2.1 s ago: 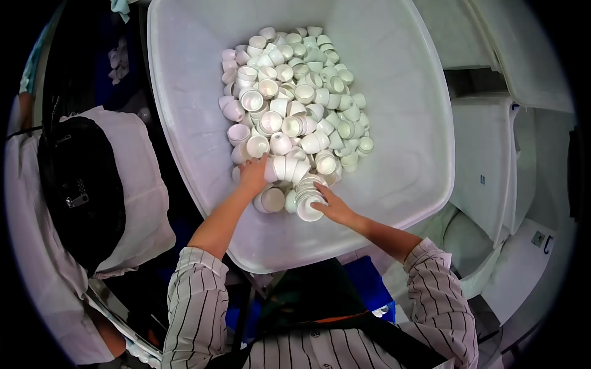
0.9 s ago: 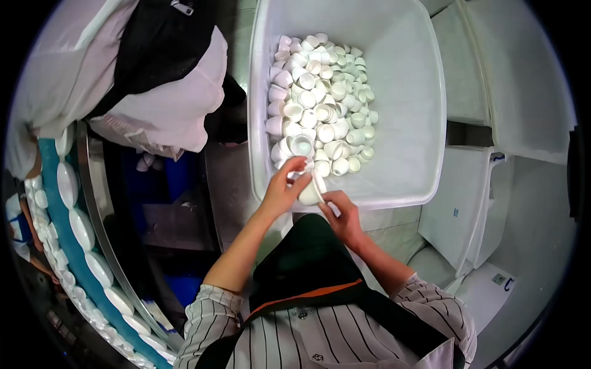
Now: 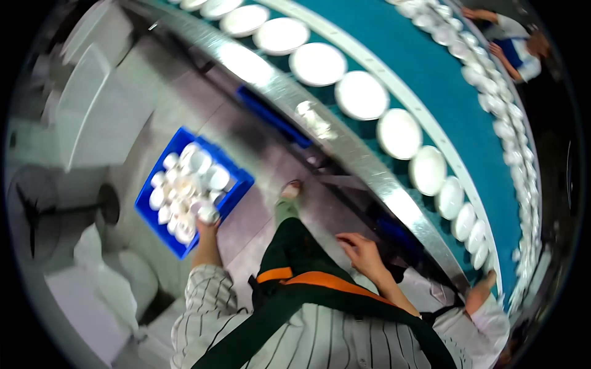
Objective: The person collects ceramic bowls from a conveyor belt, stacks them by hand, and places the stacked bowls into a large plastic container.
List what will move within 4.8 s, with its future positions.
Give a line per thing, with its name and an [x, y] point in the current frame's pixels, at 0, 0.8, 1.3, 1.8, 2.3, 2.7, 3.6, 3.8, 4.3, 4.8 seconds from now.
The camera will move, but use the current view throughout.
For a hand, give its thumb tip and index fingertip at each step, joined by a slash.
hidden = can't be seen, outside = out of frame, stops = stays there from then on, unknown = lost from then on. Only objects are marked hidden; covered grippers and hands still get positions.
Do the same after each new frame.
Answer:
stack of white bowls: hidden [536, 156] [505, 132] [492, 174] [493, 198] [481, 205] [496, 228] [492, 230] [492, 239] [491, 247]
white ceramic bowl: hidden hidden hidden [502, 146] [496, 179] [498, 206] [497, 227] hidden hidden hidden
white ceramic bowl: hidden hidden hidden hidden hidden hidden [521, 188] [521, 188] [513, 206] [500, 250]
left hand: [196, 213]/[202, 208] [479, 169]/[478, 169] [489, 178]/[488, 174] [474, 180]/[485, 163] [491, 196]/[484, 184] [481, 192]/[477, 189] [488, 240]/[496, 215] [488, 242]/[494, 221] [490, 252]/[499, 231] [493, 258]/[503, 241]
right hand: [342, 245]/[341, 238] [491, 183]/[494, 172] [496, 131]/[506, 130] [503, 150]/[510, 147] [502, 177]/[502, 176] [503, 208]/[500, 201] [505, 223]/[503, 216] [518, 190]/[523, 185] [517, 205]/[513, 198] [514, 230]/[517, 221]

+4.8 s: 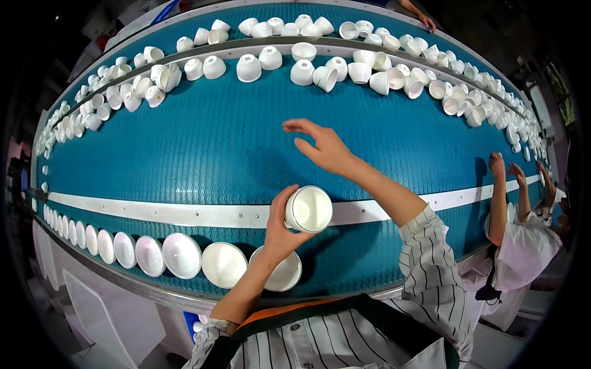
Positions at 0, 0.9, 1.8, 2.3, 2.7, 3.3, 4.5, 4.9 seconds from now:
stack of white bowls: [308, 209] [364, 200] [452, 186] [437, 185] [467, 174] [486, 165] [512, 167] [518, 163]
white ceramic bowl: [248, 68] [322, 142] hidden hidden hidden hidden hidden hidden
white ceramic bowl: [302, 72] [381, 156] [462, 183] hidden hidden hidden hidden hidden
white ceramic bowl: hidden [368, 116] [368, 116] [368, 116] [368, 116] [438, 206] hidden hidden
white ceramic bowl: hidden hidden [473, 105] [415, 89] [505, 159] [503, 163] hidden hidden
left hand: [319, 230]/[294, 188] [331, 141]/[318, 136] [467, 210]/[443, 160] [453, 196]/[442, 169] [477, 185]/[466, 159] [491, 182]/[481, 160] [513, 176]/[502, 154] [519, 176]/[509, 155]
right hand: [298, 143]/[288, 122] [377, 171]/[376, 146] [461, 169]/[440, 162] [412, 81]/[412, 78] [499, 148]/[492, 140] [473, 198]/[470, 191] [526, 162]/[517, 157] [465, 103]/[462, 98]

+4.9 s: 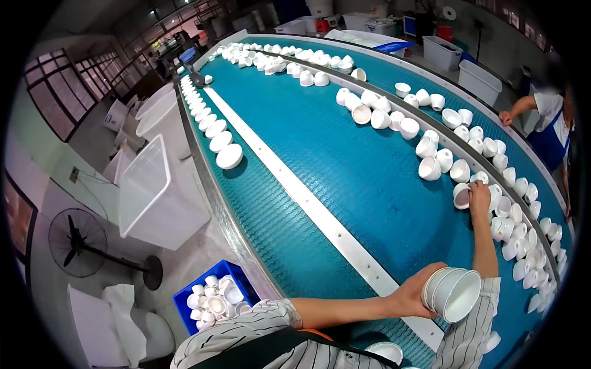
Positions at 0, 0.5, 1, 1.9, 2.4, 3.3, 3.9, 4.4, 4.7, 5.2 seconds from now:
stack of white bowls: [452, 293] [450, 303] [465, 315] [480, 352] hidden hidden hidden hidden hidden hidden
white ceramic bowl: [463, 196] [453, 302] hidden hidden hidden hidden hidden hidden hidden hidden
small white ceramic cup: hidden [472, 328] [495, 349] outside outside outside outside outside outside hidden
left hand: [436, 316]/[447, 264] [448, 328]/[457, 297] [458, 335]/[469, 314] [471, 364]/[485, 336] unknown
right hand: [470, 194]/[469, 185] [480, 331]/[480, 327] [496, 353]/[500, 348] [530, 302]/[539, 294] unknown

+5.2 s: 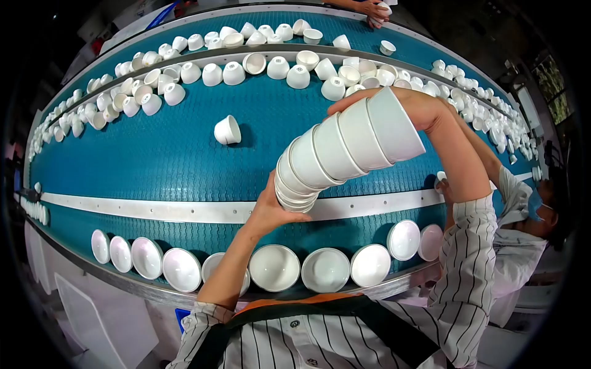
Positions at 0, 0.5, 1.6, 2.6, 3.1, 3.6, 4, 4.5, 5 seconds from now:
stack of white bowls: [337, 152] [384, 166] [477, 245] [492, 330] [474, 315] [487, 295] hidden hidden hidden
stack of white bowls: hidden hidden hidden hidden hidden hidden hidden [505, 99] [451, 78]
white ceramic bowl: hidden hidden hidden hidden hidden hidden hidden [505, 99] [463, 85]
right hand: [360, 121]/[332, 114] [433, 154]/[413, 135] [490, 243]/[488, 233] [485, 346]/[487, 339] [476, 324]/[474, 320] [466, 320]/[464, 317] [475, 284]/[474, 283] [511, 179]/[506, 168] [452, 81]/[449, 78]

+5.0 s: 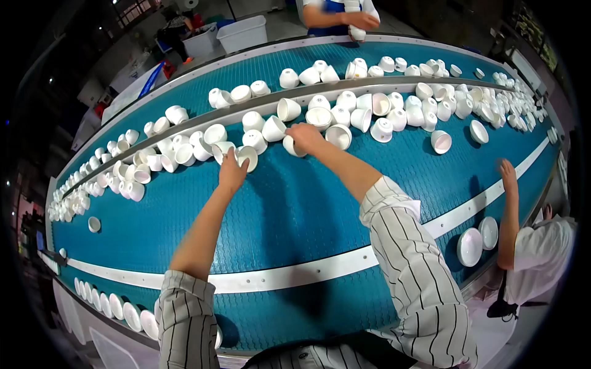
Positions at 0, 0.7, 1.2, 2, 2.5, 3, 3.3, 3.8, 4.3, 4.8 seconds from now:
stack of white bowls: [246, 159] [363, 260] [405, 239] [465, 207] [484, 186] [509, 164] [503, 165] [514, 160] [525, 150] [528, 147]
white ceramic bowl: [295, 144] [362, 257] hidden hidden hidden hidden hidden hidden hidden hidden
white ceramic bowl: hidden [329, 124] [328, 125] [485, 197] [474, 191] hidden hidden hidden hidden hidden
white ceramic bowl: hidden hidden hidden [451, 117] [410, 112] [510, 160] hidden hidden hidden hidden
white ceramic bowl: hidden hidden hidden hidden hidden [498, 108] [463, 103] [495, 122] [517, 156] hidden
white ceramic bowl: hidden hidden hidden hidden hidden hidden hidden [456, 117] [456, 117] [500, 120]
left hand: [247, 160]/[232, 147] [334, 249]/[330, 231] [394, 257]/[373, 233] [446, 227]/[421, 204] [461, 216]/[444, 194] [478, 199]/[459, 179] [483, 196]/[466, 178] [496, 186]/[481, 168] [508, 177]/[497, 156] [512, 170]/[502, 153]
right hand: [293, 138]/[288, 136] [357, 246]/[347, 234] [334, 133]/[330, 133] [460, 196]/[452, 192] [405, 119]/[406, 115] [493, 184]/[489, 172] [455, 110]/[458, 93] [498, 118]/[488, 115] [496, 129]/[482, 119] [505, 116]/[496, 112]

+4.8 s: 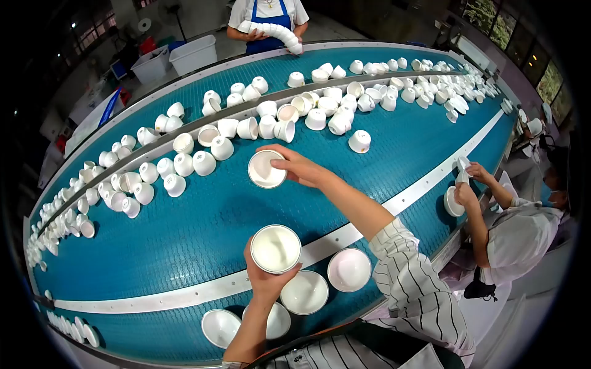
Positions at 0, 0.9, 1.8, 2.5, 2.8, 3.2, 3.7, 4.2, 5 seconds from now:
stack of white bowls: [275, 249] [344, 237] [385, 204] [447, 129] [443, 129] [450, 130] [459, 118] [458, 115] [478, 120]
white ceramic bowl: [267, 169] [345, 237] hidden hidden hidden hidden hidden hidden hidden
nested white bowls: hidden [288, 108] [332, 103] [451, 123] hidden hidden hidden hidden hidden
white ceramic bowl: hidden hidden [357, 114] [357, 114] [357, 114] [364, 111] [474, 91] [464, 98] hidden
left hand: [299, 265]/[258, 238] [347, 229]/[324, 214] [397, 208]/[374, 189] [458, 161]/[424, 123] [450, 149]/[431, 123] [458, 144]/[438, 124] [466, 132]/[450, 111] [457, 160]/[435, 144] [477, 144]/[465, 128]
right hand: [270, 158]/[259, 153] [295, 100]/[295, 102] [333, 102]/[329, 100] [451, 118]/[430, 124] [417, 93]/[399, 98] [367, 115]/[360, 104] [479, 83]/[458, 81] [470, 97]/[460, 99] [487, 107]/[481, 104]

